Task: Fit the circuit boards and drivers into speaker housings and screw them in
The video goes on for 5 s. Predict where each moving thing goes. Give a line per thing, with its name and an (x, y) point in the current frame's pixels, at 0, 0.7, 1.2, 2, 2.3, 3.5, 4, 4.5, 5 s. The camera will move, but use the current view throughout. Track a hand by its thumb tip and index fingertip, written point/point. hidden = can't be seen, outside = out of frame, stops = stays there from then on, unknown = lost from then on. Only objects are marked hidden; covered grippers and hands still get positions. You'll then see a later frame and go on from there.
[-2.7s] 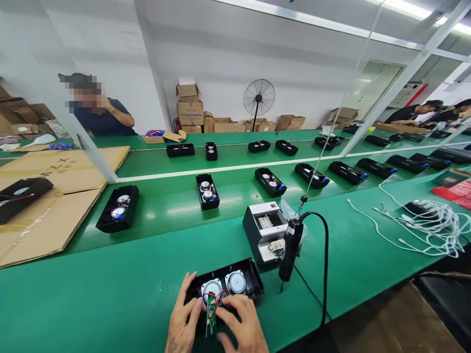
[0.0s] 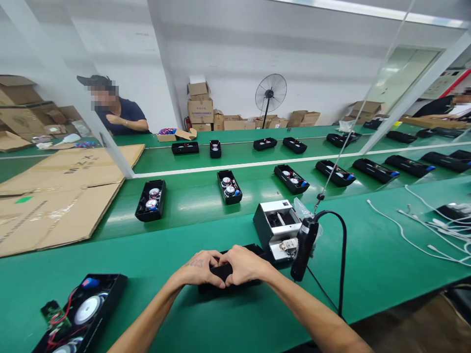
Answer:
black speaker housing with two drivers: (232, 269) (233, 269) (237, 284) (238, 284) (240, 282) (241, 277) (245, 279) (236, 285) (233, 286)
black corded electric screwdriver: (304, 249) (304, 249) (304, 249) (359, 251) (327, 237) (258, 294) (254, 302) (290, 270) (323, 242)
left hand: (223, 290)/(212, 280) (224, 287)/(215, 279) (227, 309)/(223, 303) (231, 307)/(224, 305) (233, 307)/(225, 304) (238, 298)/(242, 284) (237, 299)/(241, 292) (229, 307)/(224, 306) (244, 311)/(242, 292)
right hand: (226, 288)/(219, 272) (225, 283)/(219, 271) (276, 262)/(279, 249) (321, 238)/(332, 233) (297, 234)/(306, 229) (225, 297)/(235, 286) (222, 305)/(231, 297) unknown

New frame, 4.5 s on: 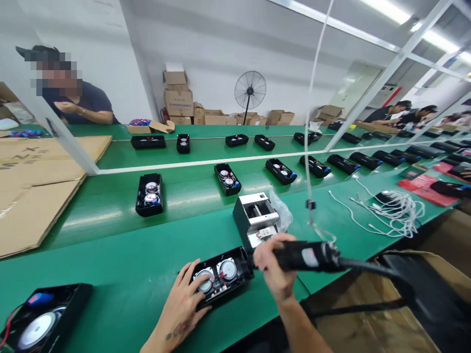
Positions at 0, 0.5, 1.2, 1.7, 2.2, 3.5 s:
black corded electric screwdriver: (263, 255) (291, 228) (278, 264) (273, 282) (268, 301) (274, 240)
left hand: (209, 300)/(204, 299) (223, 301)/(221, 283) (224, 293)/(226, 289) (226, 296)/(226, 293) (226, 295)/(227, 292) (187, 296)/(192, 287)

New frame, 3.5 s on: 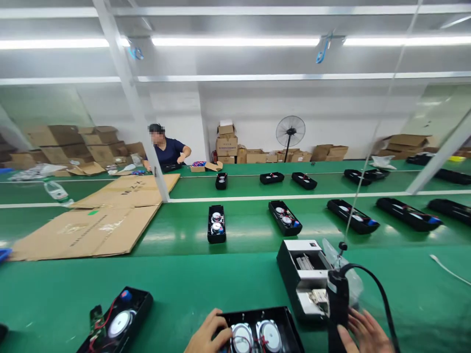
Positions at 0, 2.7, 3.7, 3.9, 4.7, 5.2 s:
black speaker housing with two drivers: (116, 322) (216, 323) (261, 351) (261, 350) (264, 348) (264, 346)
small green circuit board: (97, 322) (97, 322) outside outside outside outside
right hand: (340, 323)/(355, 306) outside/(241, 304) outside outside outside outside

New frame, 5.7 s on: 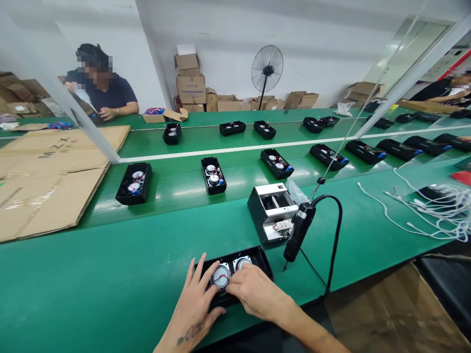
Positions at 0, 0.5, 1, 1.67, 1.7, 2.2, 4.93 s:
black speaker housing with two drivers: (234, 275) (233, 275) (231, 269) (229, 258) (229, 258) (235, 262) (242, 270)
black corded electric screwdriver: (298, 232) (298, 232) (298, 232) (298, 232) (298, 232) (298, 232) (250, 304)
left hand: (216, 301)/(221, 287) (213, 299)/(225, 290) (217, 293)/(226, 284) (222, 274)/(207, 267) (222, 275)/(207, 267) (221, 288)/(218, 281) (233, 290)/(237, 277)
right hand: (236, 292)/(230, 296) (236, 296)/(229, 301) (233, 293)/(224, 289) (221, 277)/(217, 259) (220, 276)/(217, 259) (227, 278)/(220, 266) (217, 296)/(221, 296)

